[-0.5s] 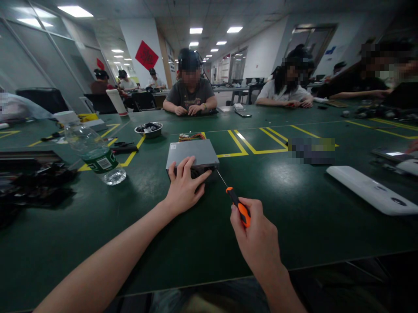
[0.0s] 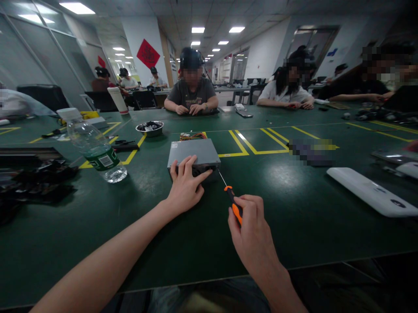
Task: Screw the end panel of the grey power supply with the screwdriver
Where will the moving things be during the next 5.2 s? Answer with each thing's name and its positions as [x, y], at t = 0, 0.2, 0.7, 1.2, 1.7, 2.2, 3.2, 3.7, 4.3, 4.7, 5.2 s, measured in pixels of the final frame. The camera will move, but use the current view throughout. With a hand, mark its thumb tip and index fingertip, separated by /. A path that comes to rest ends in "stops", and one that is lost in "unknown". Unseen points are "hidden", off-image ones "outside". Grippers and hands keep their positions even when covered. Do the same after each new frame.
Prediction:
right hand: [235, 208]/[234, 199] [241, 204]/[239, 194] [241, 205]/[237, 198] [237, 207]/[237, 199] [237, 209]/[238, 199] [236, 208]/[240, 198] [239, 208]/[236, 198] [234, 210]/[233, 195] [234, 210]/[229, 196] [234, 210]/[231, 193] [233, 212]/[226, 197]

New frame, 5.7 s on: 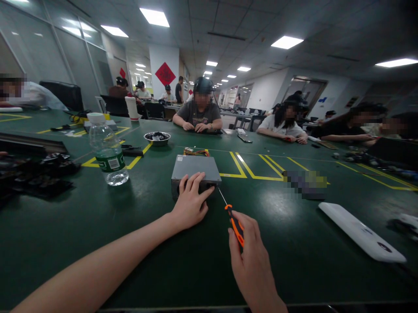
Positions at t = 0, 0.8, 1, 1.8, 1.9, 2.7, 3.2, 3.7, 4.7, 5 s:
orange and black screwdriver: [231, 214] [235, 211] [235, 211] [247, 216] [244, 216] [235, 214] stops
right hand: [234, 229]/[233, 212] [237, 221]/[239, 212] [240, 220]/[238, 212] [258, 230]/[256, 222] [255, 230]/[253, 222] [241, 227]/[240, 219] stops

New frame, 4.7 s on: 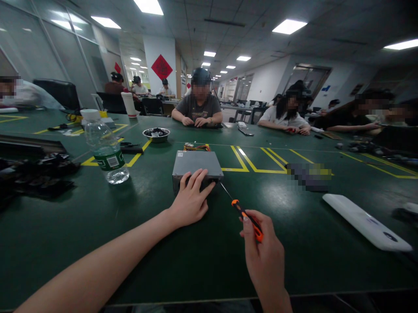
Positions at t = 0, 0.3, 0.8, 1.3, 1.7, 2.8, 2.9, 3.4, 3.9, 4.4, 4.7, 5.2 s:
right hand: [247, 220]/[245, 214] [246, 219]/[245, 213] [243, 220]/[242, 212] [244, 218]/[242, 209] [241, 223]/[235, 204] [241, 223]/[238, 206] [244, 222]/[240, 209] [238, 223]/[234, 208] [244, 222]/[241, 207] [244, 218]/[240, 207] [238, 221]/[238, 203] [236, 221]/[237, 206]

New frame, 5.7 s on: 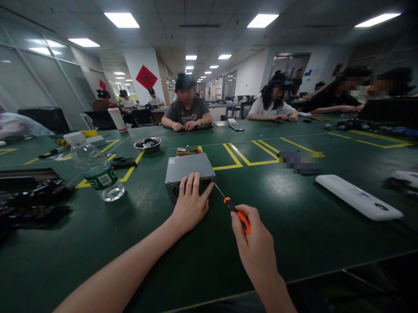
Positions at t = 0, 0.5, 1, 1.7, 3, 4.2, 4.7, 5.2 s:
orange and black screwdriver: [231, 205] [242, 208] [224, 213] [217, 209] [211, 212] [207, 206] [209, 208] [206, 211]
left hand: [206, 199]/[213, 183] [199, 199]/[215, 186] [193, 191]/[197, 174] stops
right hand: [236, 214]/[235, 210] [253, 222]/[250, 215] [230, 223]/[227, 217] [224, 220]/[221, 213] [215, 223]/[212, 212] [211, 225]/[200, 217] [215, 244]/[205, 233] [211, 254]/[206, 235]

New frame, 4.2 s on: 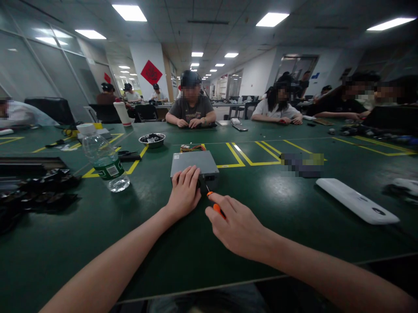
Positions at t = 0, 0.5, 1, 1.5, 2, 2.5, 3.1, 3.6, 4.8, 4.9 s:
left hand: [199, 188]/[201, 170] [199, 188]/[202, 170] [198, 188]/[202, 170] [197, 188]/[202, 169] [196, 183]/[192, 192] [190, 179]/[189, 179] [191, 175]/[190, 184] [196, 194]/[204, 187] [201, 196]/[211, 180] [200, 196]/[211, 181]
right hand: [216, 217]/[206, 209] [219, 235]/[209, 225] [215, 243]/[210, 226] [210, 242]/[208, 233] [214, 236]/[206, 231] [212, 237]/[204, 231] [214, 236]/[212, 229] [220, 224]/[212, 220] [216, 219]/[214, 212] [221, 215]/[216, 210]

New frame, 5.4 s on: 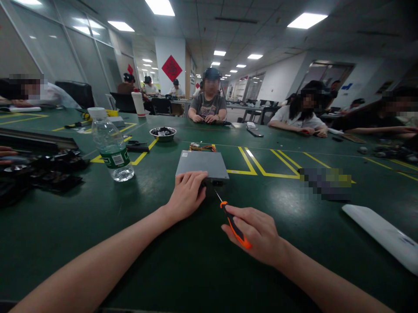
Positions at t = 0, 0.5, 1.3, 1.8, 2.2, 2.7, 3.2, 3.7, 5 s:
orange and black screwdriver: [227, 210] [223, 213] [223, 217] [224, 217] [234, 220] [245, 219] [243, 218] [243, 215] [246, 208]
left hand: [203, 189]/[210, 178] [207, 187]/[213, 177] [207, 186]/[210, 177] [207, 184]/[211, 177] [207, 184]/[211, 177] [211, 197]/[222, 187] [210, 198]/[221, 186] [207, 199]/[221, 187] [206, 199]/[220, 187]
right hand: [228, 227]/[229, 225] [229, 239]/[216, 226] [226, 225]/[223, 210] [220, 227]/[222, 214] [237, 227]/[231, 216] [248, 225]/[243, 216] [246, 224]/[242, 214] [249, 232]/[240, 216] [256, 224]/[251, 210]

